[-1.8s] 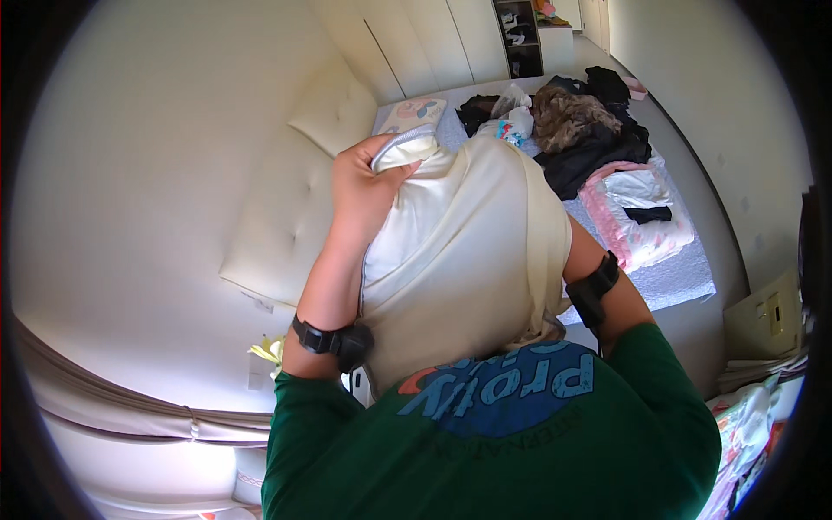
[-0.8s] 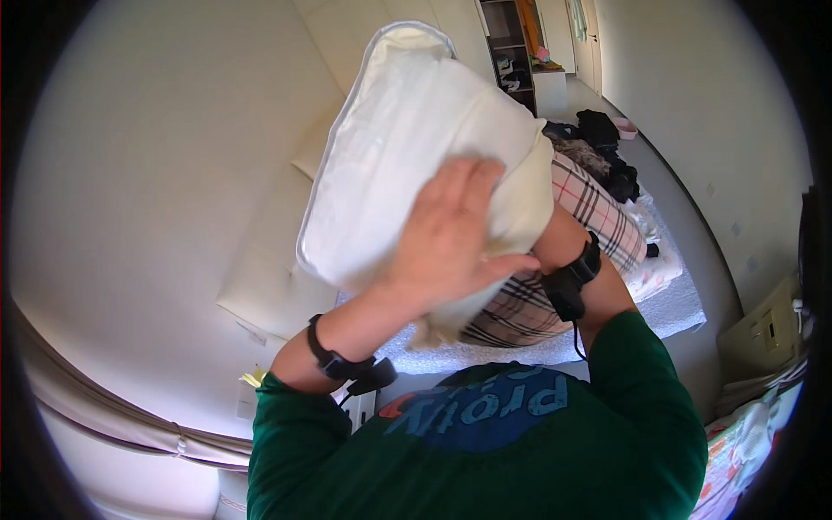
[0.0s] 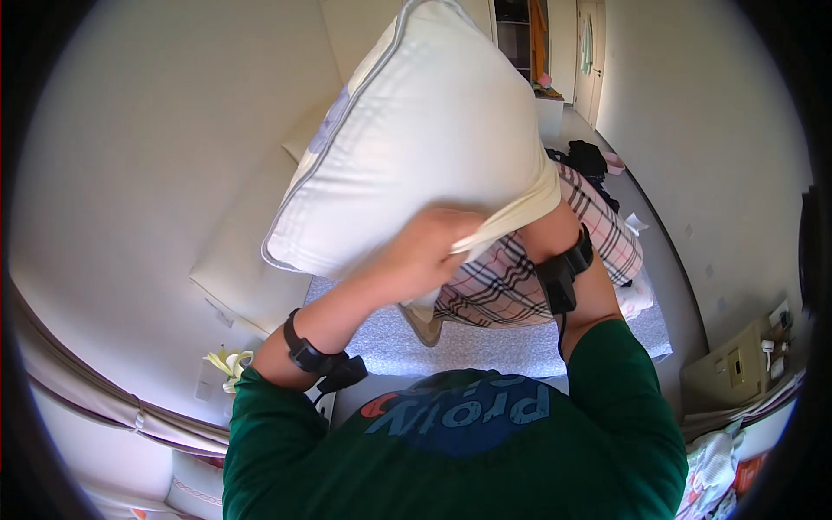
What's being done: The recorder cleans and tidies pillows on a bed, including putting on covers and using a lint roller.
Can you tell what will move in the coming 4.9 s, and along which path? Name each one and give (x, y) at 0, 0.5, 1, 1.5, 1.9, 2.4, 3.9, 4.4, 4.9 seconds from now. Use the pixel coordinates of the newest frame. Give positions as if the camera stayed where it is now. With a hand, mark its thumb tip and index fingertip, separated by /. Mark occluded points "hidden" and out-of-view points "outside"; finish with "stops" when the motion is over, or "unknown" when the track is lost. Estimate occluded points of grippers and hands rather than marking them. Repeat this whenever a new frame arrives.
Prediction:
cream pillowcase with peach print: (416, 162) (392, 227) (420, 298) (410, 268) (411, 259) (431, 250) (412, 344) (390, 322) (420, 310)
pink plaid pillow: (533, 260) (489, 308) (502, 349) (518, 345) (514, 330) (499, 341) (473, 341) (457, 309) (486, 289)
left hand: (473, 253)/(484, 241) (368, 169)/(319, 118) (389, 300)/(367, 254) (342, 225)/(318, 186) (353, 185)/(340, 175) (392, 184)/(373, 175) (409, 307)/(418, 302) (371, 267)/(377, 259) (429, 220)/(436, 223)
right hand: (489, 151)/(476, 128) (433, 184)/(418, 163) (460, 251)/(441, 243) (501, 269)/(484, 266) (522, 296)/(506, 290) (509, 311)/(499, 298) (531, 365)/(515, 335) (490, 300)/(483, 294) (482, 248)/(483, 252)

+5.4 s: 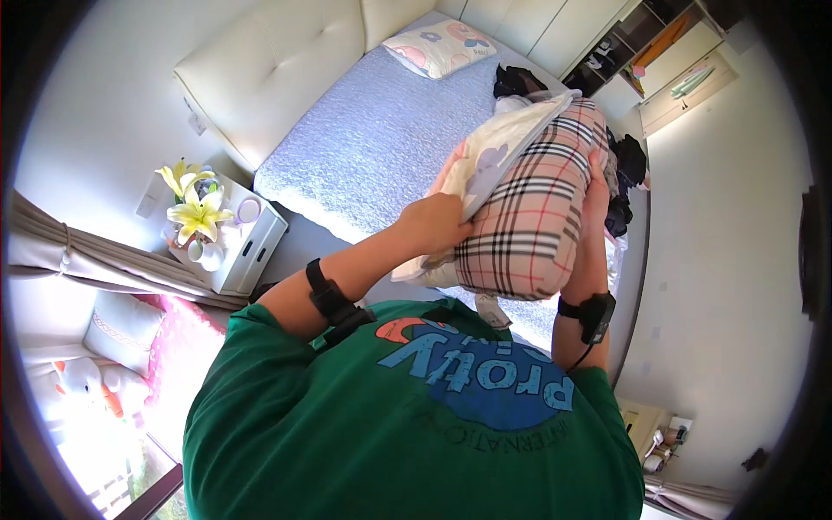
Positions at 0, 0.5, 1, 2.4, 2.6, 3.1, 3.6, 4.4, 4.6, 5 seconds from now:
cream pillowcase with peach print: (478, 169) (495, 249) (467, 219) (443, 199) (424, 199) (454, 243) (511, 226) (475, 226) (485, 253) (471, 273)
pink plaid pillow: (533, 208) (572, 246) (562, 178) (493, 174) (471, 191) (503, 208) (596, 181) (533, 324) hidden hidden
left hand: (480, 226)/(447, 214) (584, 201)/(550, 201) (553, 128)/(541, 141) (548, 316)/(517, 310) (528, 319)/(498, 313) (486, 155)/(451, 192) (604, 139)/(593, 151) (539, 307)/(540, 303) (495, 222)/(499, 212) (455, 180)/(454, 179)
right hand: (591, 152)/(572, 144) (596, 155)/(596, 178) (576, 222)/(593, 219) (503, 215)/(499, 188) (488, 236)/(479, 237) (511, 262)/(500, 238) (536, 251)/(529, 229) (519, 285)/(514, 275) (534, 295)/(528, 284) (553, 314)/(550, 298)

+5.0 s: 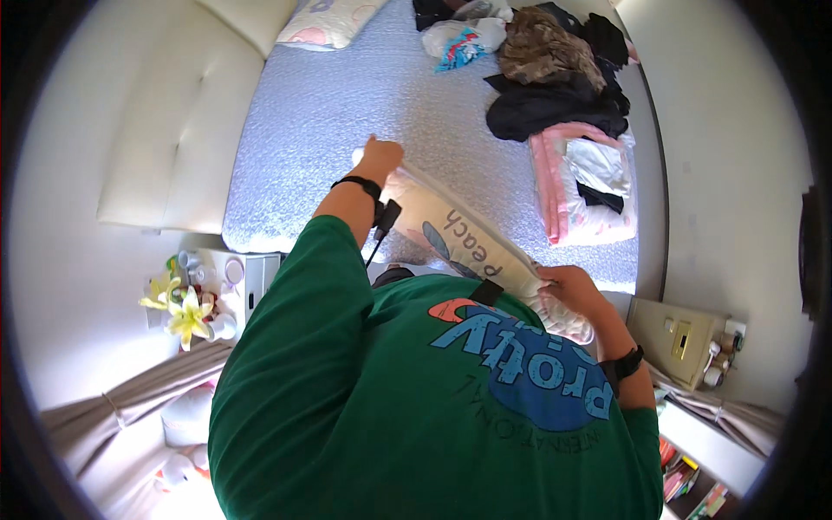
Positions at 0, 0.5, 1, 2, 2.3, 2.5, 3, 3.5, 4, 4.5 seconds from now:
cream pillowcase with peach print: (462, 240) (461, 220) (421, 183) (438, 122) (388, 123) (378, 146) (378, 146) (388, 149) (390, 161) (386, 147)
pink plaid pillow: hidden hidden hidden hidden (488, 184) (431, 206) (431, 206) (439, 211) stops
left hand: (395, 163)/(394, 159) (366, 172)/(361, 169) (297, 144)/(295, 145) (307, 57)/(304, 57) (271, 126)/(268, 120) (284, 194)/(277, 189) (335, 248)/(335, 250) (418, 213)/(424, 224) (401, 206)/(408, 210) (370, 217)/(376, 215)
right hand: (546, 293)/(539, 274) (568, 229)/(565, 220) (544, 194)/(548, 188) (561, 127)/(561, 120) (452, 258)/(436, 251) (478, 227)/(472, 217) (483, 263)/(478, 261) (482, 170)/(473, 174) (472, 187)/(470, 189) (446, 163)/(450, 169)

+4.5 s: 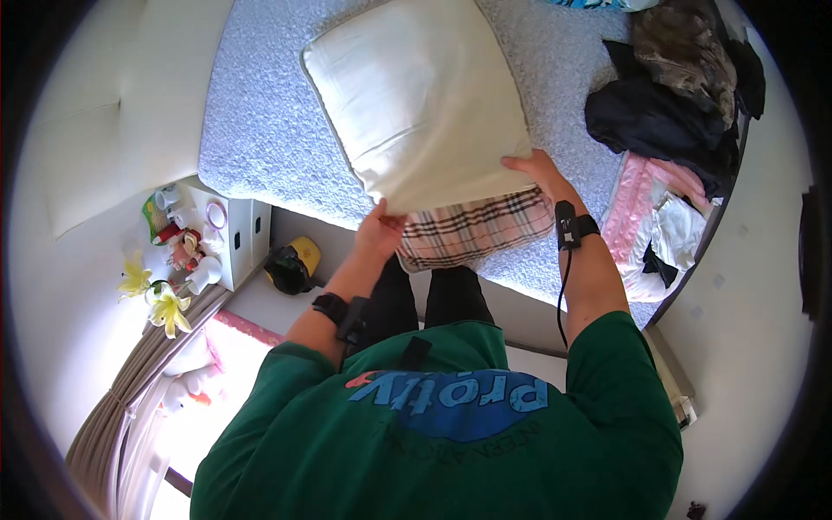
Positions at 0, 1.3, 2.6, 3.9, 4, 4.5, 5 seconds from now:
cream pillowcase with peach print: (422, 104) (491, 179) (499, 196) (496, 203) (491, 194) (485, 192) (487, 199)
pink plaid pillow: (474, 229) (438, 63) (487, 115) (465, 104) (455, 96) (485, 89) (494, 119)
left hand: (380, 199)/(388, 197) (443, 144)/(441, 141) (405, 199)/(412, 175) (435, 131)/(420, 124) (458, 106)/(437, 109) (492, 114)/(476, 119) (471, 121)/(470, 127)
right hand: (506, 156)/(508, 155) (515, 219)/(509, 216) (572, 47)/(546, 39) (504, 103)/(513, 72) (471, 108)/(478, 73) (468, 132)/(492, 107) (506, 147)/(517, 122)

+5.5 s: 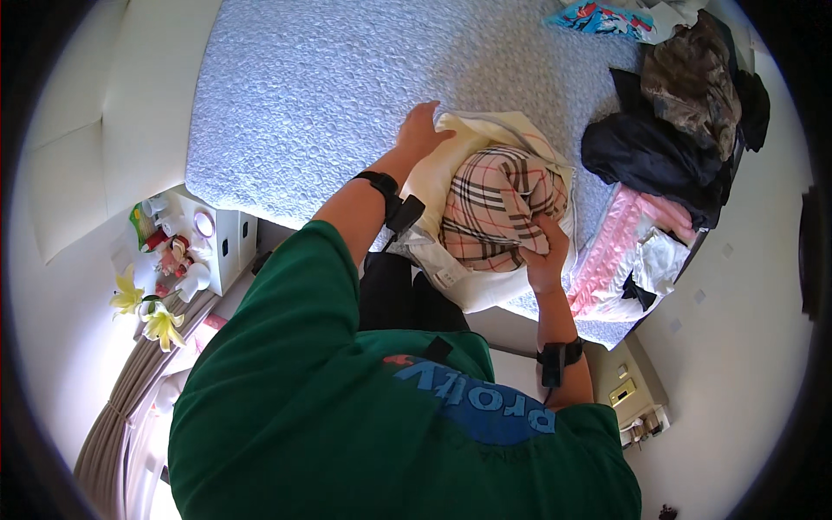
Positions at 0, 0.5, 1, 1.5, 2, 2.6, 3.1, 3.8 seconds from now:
cream pillowcase with peach print: (462, 214) (464, 206) (391, 298) (369, 333) (373, 335) (369, 361) (317, 446) (265, 496)
pink plaid pillow: (501, 208) (536, 261) (482, 353) (429, 408) (398, 437) (393, 416) (371, 411) hidden
left hand: (446, 127)/(435, 102) (454, 121)/(465, 129) (322, 245)/(334, 210) (281, 322)/(285, 300) (318, 348)/(317, 339) (365, 358)/(370, 352) (323, 444)/(320, 434) outside
right hand: (522, 250)/(531, 222) (571, 308)/(580, 273) (532, 379)/(529, 353) (479, 442)/(484, 425) (429, 473)/(439, 463) (433, 433)/(395, 433) (375, 411)/(352, 404) (257, 464)/(226, 444)

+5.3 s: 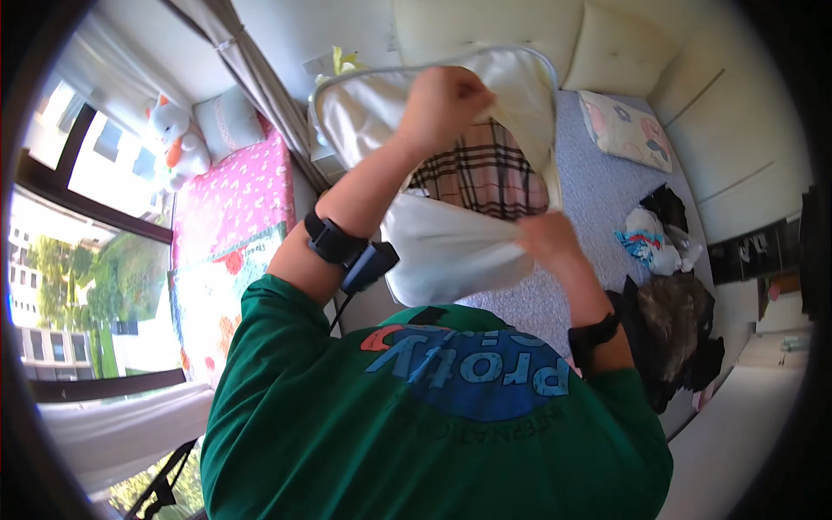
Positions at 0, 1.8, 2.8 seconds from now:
cream pillowcase with peach print: (442, 221) (491, 241) (522, 254)
left hand: (489, 101)/(480, 98) (463, 277)/(464, 279) (392, 259)/(391, 261)
right hand: (515, 244)/(524, 234) (499, 235)/(502, 233) (556, 374)/(554, 371)

